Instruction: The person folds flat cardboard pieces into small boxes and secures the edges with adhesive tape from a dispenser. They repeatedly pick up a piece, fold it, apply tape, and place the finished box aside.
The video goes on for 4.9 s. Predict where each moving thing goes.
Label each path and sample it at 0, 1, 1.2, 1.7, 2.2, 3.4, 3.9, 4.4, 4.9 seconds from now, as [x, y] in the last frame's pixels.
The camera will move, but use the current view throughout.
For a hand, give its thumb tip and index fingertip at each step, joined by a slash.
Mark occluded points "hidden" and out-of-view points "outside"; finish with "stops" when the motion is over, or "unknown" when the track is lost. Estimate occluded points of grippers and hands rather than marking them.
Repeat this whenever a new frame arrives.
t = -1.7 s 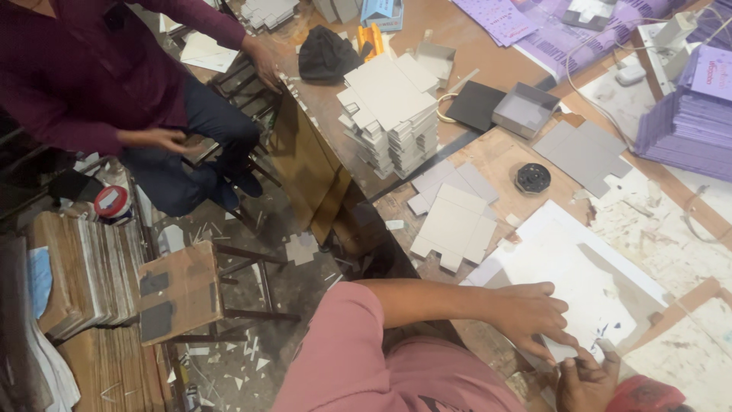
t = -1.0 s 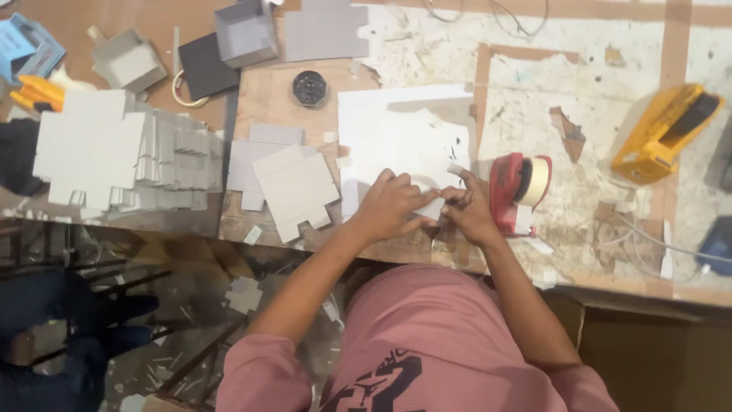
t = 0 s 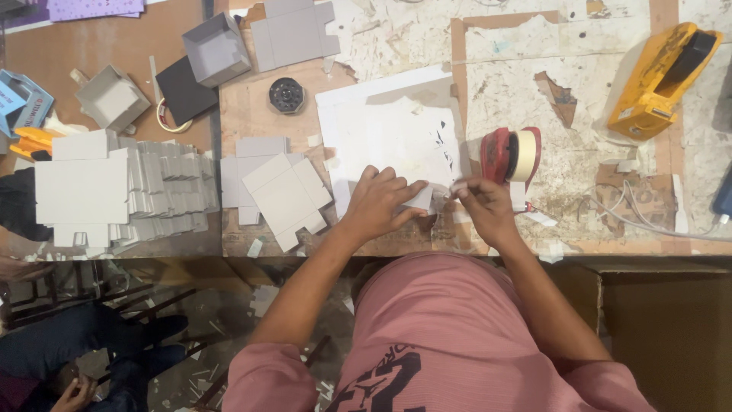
small grey folded cardboard box: [416, 200] [416, 204] [416, 203] [416, 204] [443, 202] hidden hidden hidden hidden
grey cardboard box blank: [287, 199] [287, 199] [287, 199] [287, 199] [287, 199] [294, 194] [402, 243] [416, 270] [411, 214]
left hand: [424, 214]/[424, 182] [423, 218]/[426, 184] [426, 220]/[427, 184] [427, 219]/[426, 186] [434, 253]/[439, 241] [268, 184]/[250, 177] [366, 231]/[363, 230] [387, 299]/[395, 265] [372, 240]/[374, 204]
right hand: [456, 191]/[453, 183] [428, 200]/[437, 171] [427, 201]/[425, 191] [430, 201]/[423, 191] [458, 232]/[475, 196] [605, 282]/[614, 270] [426, 265]/[419, 221] [441, 261]/[428, 246] [444, 216]/[434, 201]

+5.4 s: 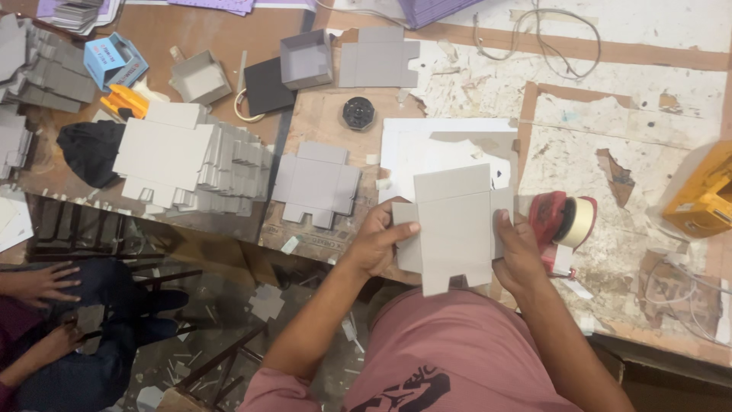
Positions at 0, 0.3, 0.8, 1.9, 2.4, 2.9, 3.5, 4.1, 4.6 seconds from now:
grey cardboard box blank: [454, 231] [451, 231] [438, 200] [469, 203] [483, 207] [488, 211] [490, 212] [499, 211] [505, 211]
left hand: [415, 225]/[417, 209] [411, 223]/[410, 205] [464, 236]/[458, 221] [433, 205]/[452, 182] [473, 223]/[485, 196] [472, 225]/[485, 201] [472, 226]/[486, 201] [476, 225]/[488, 201] [479, 224]/[492, 199]
right hand: [503, 213]/[481, 212] [492, 206]/[461, 206] [442, 234]/[457, 208] [478, 218]/[481, 195] [478, 224]/[483, 188] [478, 226]/[486, 188] [477, 225]/[485, 189] [490, 242]/[503, 217] [563, 262]/[557, 260]

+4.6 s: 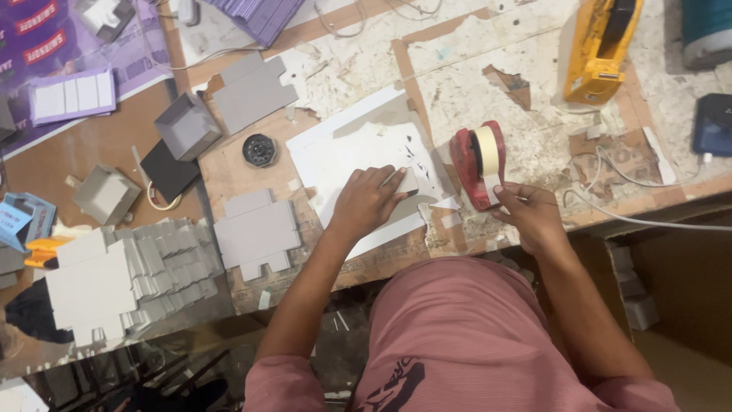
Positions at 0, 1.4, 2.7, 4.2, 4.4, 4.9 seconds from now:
strip of cream adhesive tape: [493, 188] [496, 208] [408, 174] stops
right hand: [499, 189]/[496, 188] [498, 222]/[521, 227] [413, 177]/[422, 158] [413, 188]/[412, 176] [413, 190]/[411, 181] [413, 192]/[413, 189]

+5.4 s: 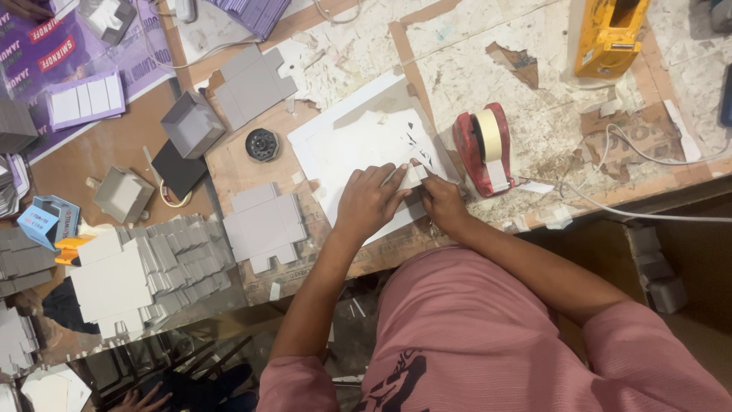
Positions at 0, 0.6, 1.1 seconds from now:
right hand: [423, 191]/[417, 175] [422, 190]/[418, 178] [416, 174]/[409, 164]

